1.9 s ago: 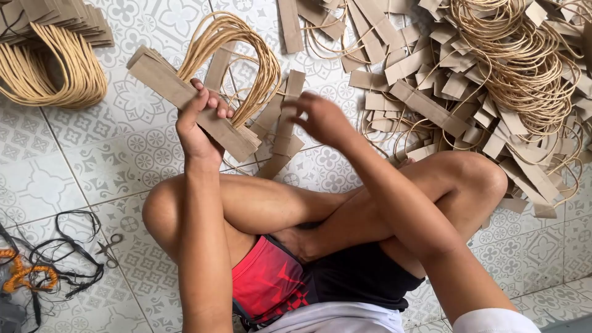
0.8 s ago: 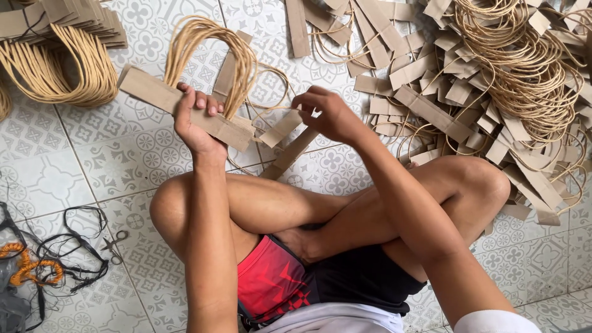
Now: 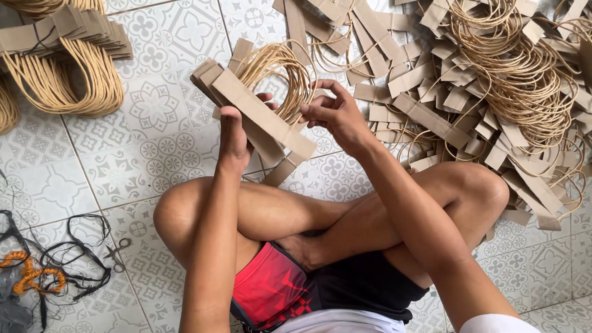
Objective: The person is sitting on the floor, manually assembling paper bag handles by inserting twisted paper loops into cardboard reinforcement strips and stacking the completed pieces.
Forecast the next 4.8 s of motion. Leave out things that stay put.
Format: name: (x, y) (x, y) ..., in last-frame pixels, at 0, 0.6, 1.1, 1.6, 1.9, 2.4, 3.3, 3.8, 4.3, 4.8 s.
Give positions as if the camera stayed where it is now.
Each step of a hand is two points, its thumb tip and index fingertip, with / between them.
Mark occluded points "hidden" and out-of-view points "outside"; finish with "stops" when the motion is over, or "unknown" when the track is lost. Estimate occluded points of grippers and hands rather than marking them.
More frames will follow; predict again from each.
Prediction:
stack of paper bag handles: (254, 106) (284, 129) (283, 131) (214, 103) (215, 102) (221, 103) (257, 114) (268, 119) (283, 133) (279, 133)
paper handle with cardboard strip: (281, 130) (281, 130) (281, 130) (296, 119) (291, 152) (301, 169) (256, 121) (261, 124) hidden hidden
left hand: (220, 113)/(250, 89) (291, 138)/(292, 131) (285, 124)/(286, 136) (194, 95)/(209, 100) (197, 94)/(208, 98) (206, 92)/(215, 98) (226, 103)/(264, 106) (274, 121)/(273, 112) (285, 127)/(287, 137) (276, 118)/(282, 135)
right hand: (305, 109)/(313, 84) (315, 116)/(312, 67) (316, 119)/(311, 99) (297, 133)/(286, 112) (300, 164)/(294, 136) (312, 122)/(313, 117) (313, 102)/(316, 94) (309, 107)/(311, 74) (319, 118)/(311, 111) (307, 123)/(318, 131)

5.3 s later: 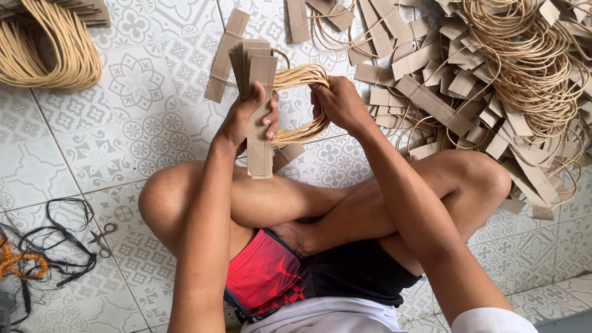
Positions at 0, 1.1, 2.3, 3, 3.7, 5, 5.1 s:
stack of paper bag handles: (271, 106) (245, 93) (247, 88) (204, 79) (241, 81) (296, 112) (296, 112)
paper handle with cardboard strip: (285, 155) (285, 155) (285, 155) (278, 164) (310, 92) hidden hidden
left hand: (254, 83)/(273, 107) (260, 92)/(245, 83) (249, 81)/(251, 78) (177, 78)/(198, 76) (240, 73)/(247, 73) (294, 135)/(315, 133) (310, 130)/(314, 129)
right hand: (309, 84)/(312, 107) (338, 95)/(303, 92) (287, 185)/(296, 133) (288, 140)/(271, 114) (333, 88)/(348, 36) (285, 118)/(317, 58) (292, 105)/(311, 62)

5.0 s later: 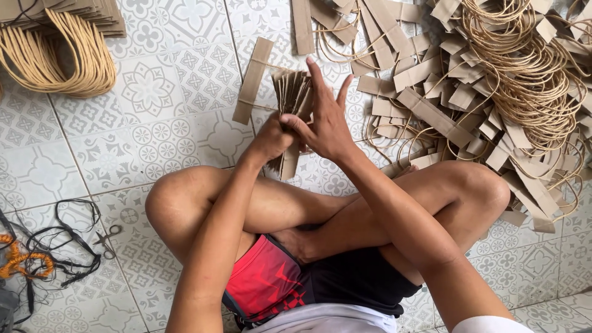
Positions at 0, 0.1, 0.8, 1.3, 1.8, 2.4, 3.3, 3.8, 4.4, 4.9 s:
stack of paper bag handles: (291, 116) (292, 116) (301, 125) (281, 115) (247, 100) (219, 91) (267, 101) (272, 105) (274, 109) (292, 124)
paper handle with cardboard strip: (253, 80) (253, 80) (253, 80) (253, 80) (253, 80) (264, 103) (274, 111) (273, 108) (272, 110) hidden
left hand: (290, 138)/(310, 136) (306, 133)/(309, 133) (311, 140)/(305, 158) (281, 105)/(283, 121) (230, 85)/(244, 99) (196, 79)/(211, 84) (253, 97)/(282, 86) (278, 97)/(285, 100) (282, 93)/(282, 101) (310, 141)/(311, 138)
right hand: (281, 121)/(312, 63) (287, 108)/(306, 66) (284, 114)/(295, 79) (307, 104)/(329, 47) (319, 85)/(304, 79) (321, 105)/(315, 86) (329, 75)/(323, 67) (333, 74)/(324, 66) (302, 88)/(312, 61) (293, 101)/(304, 69)

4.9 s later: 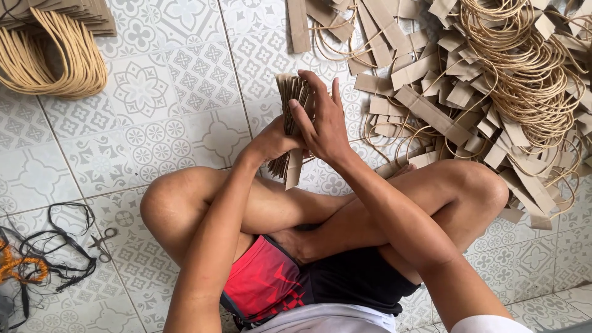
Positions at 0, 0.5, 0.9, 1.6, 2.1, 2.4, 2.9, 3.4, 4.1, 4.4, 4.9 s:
stack of paper bag handles: (291, 125) (299, 125) (298, 120) (275, 70) (268, 81) (258, 93) (272, 176) (279, 198) (259, 171) (257, 160) (288, 182)
paper handle with cardboard strip: hidden hidden outside outside (321, 3) (285, 82) (271, 202) hidden hidden hidden hidden
left hand: (310, 142)/(311, 138) (311, 138)/(308, 156) (308, 126)/(307, 140) (268, 57)/(273, 72) (256, 60)/(266, 77) (255, 85)/(258, 86) (280, 177)/(281, 159) (276, 193)/(280, 188) (251, 146)/(259, 148) (250, 139)/(257, 142) (300, 178)/(295, 181)
right hand: (293, 101)/(303, 69) (283, 107)/(299, 77) (290, 102)/(307, 63) outside (336, 53)/(343, 19) (306, 137)/(311, 95) (308, 189)/(323, 169) (322, 187)/(313, 171) (319, 186)/(323, 164) (322, 186)/(320, 154) (336, 146)/(338, 129)

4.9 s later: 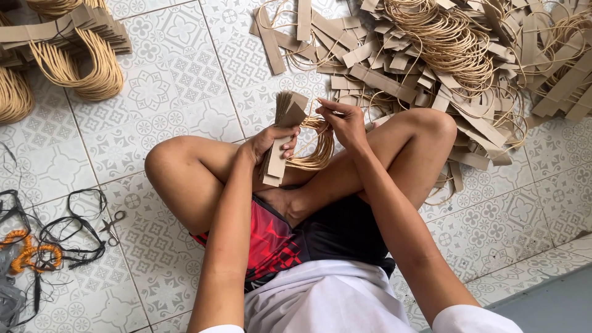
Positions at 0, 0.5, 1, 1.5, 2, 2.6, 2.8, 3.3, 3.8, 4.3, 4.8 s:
stack of paper bag handles: (291, 139) (274, 120) (291, 137) (283, 139) (280, 130) (268, 117) (276, 122) (277, 124) (276, 127) (280, 134) (280, 123)
left hand: (299, 127)/(296, 134) (273, 108)/(276, 108) (294, 132)/(294, 134) (279, 125)/(285, 133) (277, 125)/(282, 119) (252, 115)/(265, 104) (264, 116)/(275, 110) (263, 111)/(275, 112) (264, 116)/(274, 116) (275, 115)/(282, 125) (267, 100)/(280, 116)
right hand: (322, 109)/(322, 99) (314, 113)/(320, 97) (317, 128)/(311, 114) (316, 146)/(314, 125) (309, 126)/(310, 104) (316, 111)/(322, 105) (322, 108)/(324, 104) (310, 119)/(315, 99) (310, 117)/(326, 83) (307, 124)/(312, 111) (311, 113)/(314, 102)

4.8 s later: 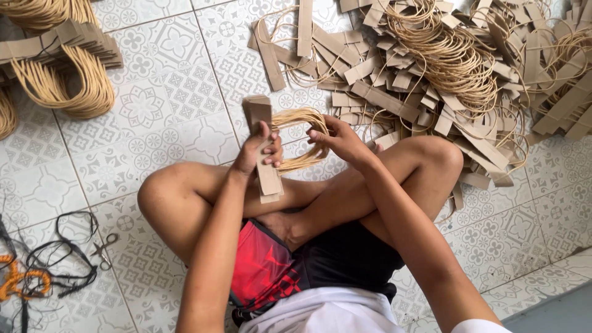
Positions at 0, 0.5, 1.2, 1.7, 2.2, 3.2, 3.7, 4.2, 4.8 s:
stack of paper bag handles: (274, 145) (251, 115) (255, 112) (249, 103) (252, 101) (278, 129) (282, 132) (292, 142) (285, 133)
paper handle with cardboard strip: (304, 27) (304, 27) (322, 38) (276, 51) (254, 90) (272, 119) hidden hidden hidden
left hand: (259, 121)/(273, 137) (226, 100)/(244, 108) (236, 100)/(248, 107) (233, 91)/(247, 100) (250, 96)/(258, 95) (275, 117)/(282, 124) (287, 123)/(290, 128) (312, 150)/(306, 149) (290, 126)/(292, 128)
right hand: (307, 136)/(309, 121) (314, 93)/(312, 76) (334, 68)/(335, 58) (310, 96)/(313, 77) (277, 131)/(282, 126) (294, 119)/(291, 102) (291, 112)/(293, 78) (283, 124)/(285, 107) (292, 141)/(290, 74)

